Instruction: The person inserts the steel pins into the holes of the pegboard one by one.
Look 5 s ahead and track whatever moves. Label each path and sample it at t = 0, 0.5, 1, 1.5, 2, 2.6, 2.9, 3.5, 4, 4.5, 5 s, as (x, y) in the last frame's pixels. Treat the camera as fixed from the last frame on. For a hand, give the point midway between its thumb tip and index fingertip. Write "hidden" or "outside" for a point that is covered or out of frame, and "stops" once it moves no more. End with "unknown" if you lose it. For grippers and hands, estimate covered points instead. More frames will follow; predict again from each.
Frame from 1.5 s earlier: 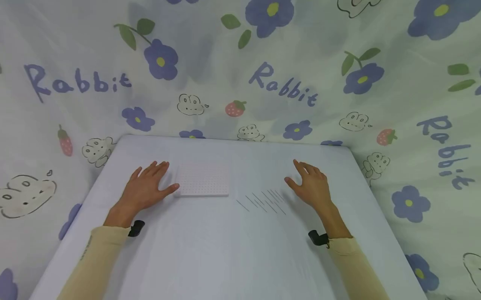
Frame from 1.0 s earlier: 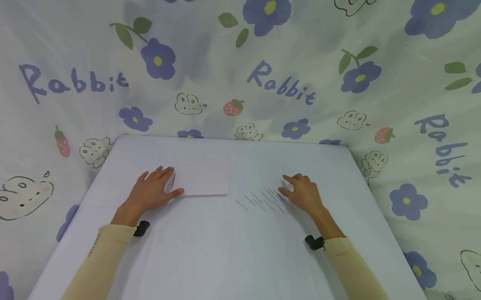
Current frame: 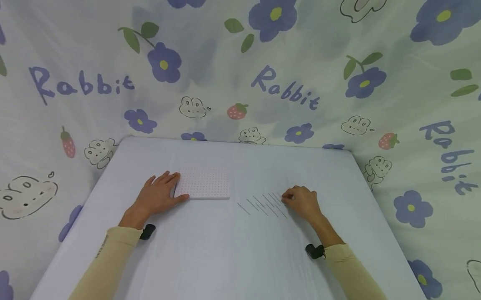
thin steel pin: (283, 198) (283, 198) (282, 200) (281, 202) (278, 196) (256, 181) (243, 175) (230, 172) (226, 173) (223, 173) (222, 174)
right hand: (275, 200) (276, 201) (278, 201) (278, 204) (275, 196) (252, 179) (239, 173) (224, 173) (219, 174) (215, 175) (215, 174)

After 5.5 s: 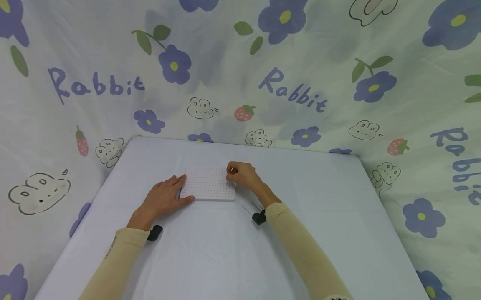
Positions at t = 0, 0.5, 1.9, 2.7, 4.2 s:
right hand: (220, 176) (225, 171) (275, 196) (274, 202) (278, 206)

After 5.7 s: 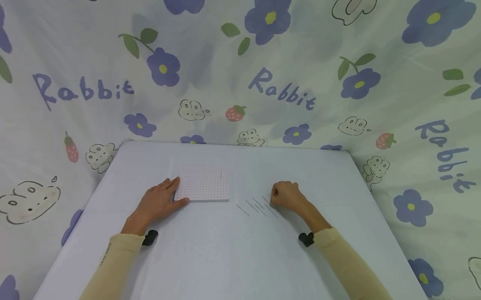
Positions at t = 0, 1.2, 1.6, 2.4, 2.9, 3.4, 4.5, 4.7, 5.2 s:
thin steel pin: (271, 201) (224, 176) stops
right hand: (267, 199) (219, 174) (214, 175) (213, 179) (229, 171) (257, 180) (267, 200) (268, 200) (270, 203)

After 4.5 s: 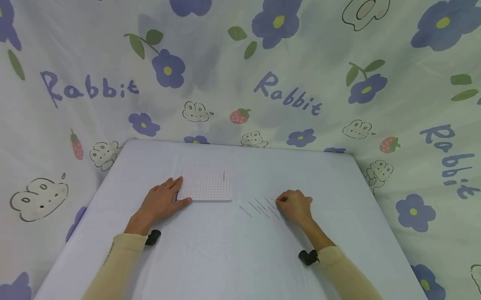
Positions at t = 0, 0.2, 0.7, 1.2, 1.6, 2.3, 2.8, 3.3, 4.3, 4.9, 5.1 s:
thin steel pin: (277, 202) (277, 203) (274, 205) (273, 205) (267, 197) (238, 182) (224, 180) stops
right hand: (269, 203) (270, 204) (272, 207) (270, 206) (264, 197) (234, 182) (219, 179) (217, 180) (218, 184) (244, 177) (254, 182)

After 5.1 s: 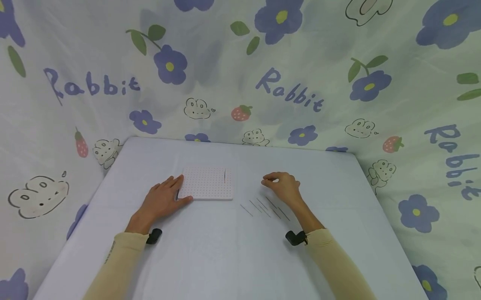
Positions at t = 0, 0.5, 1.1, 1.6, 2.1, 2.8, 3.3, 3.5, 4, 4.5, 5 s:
right hand: (255, 180) (273, 200) (275, 215) (275, 215) (275, 217) (276, 218) (277, 219) (278, 219) (279, 219) (278, 221) (277, 213)

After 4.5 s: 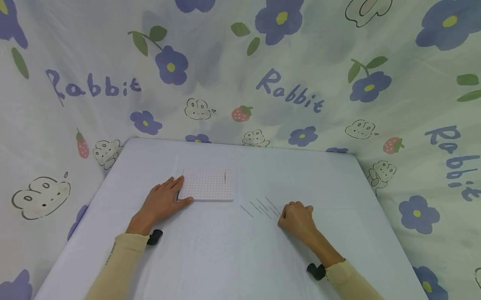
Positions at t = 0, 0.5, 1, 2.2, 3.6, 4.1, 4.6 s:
thin steel pin: (279, 220) (278, 213) (265, 196) (232, 176) (224, 183) stops
right hand: (278, 221) (278, 214) (262, 195) (226, 175) (217, 185) (218, 185) (228, 181)

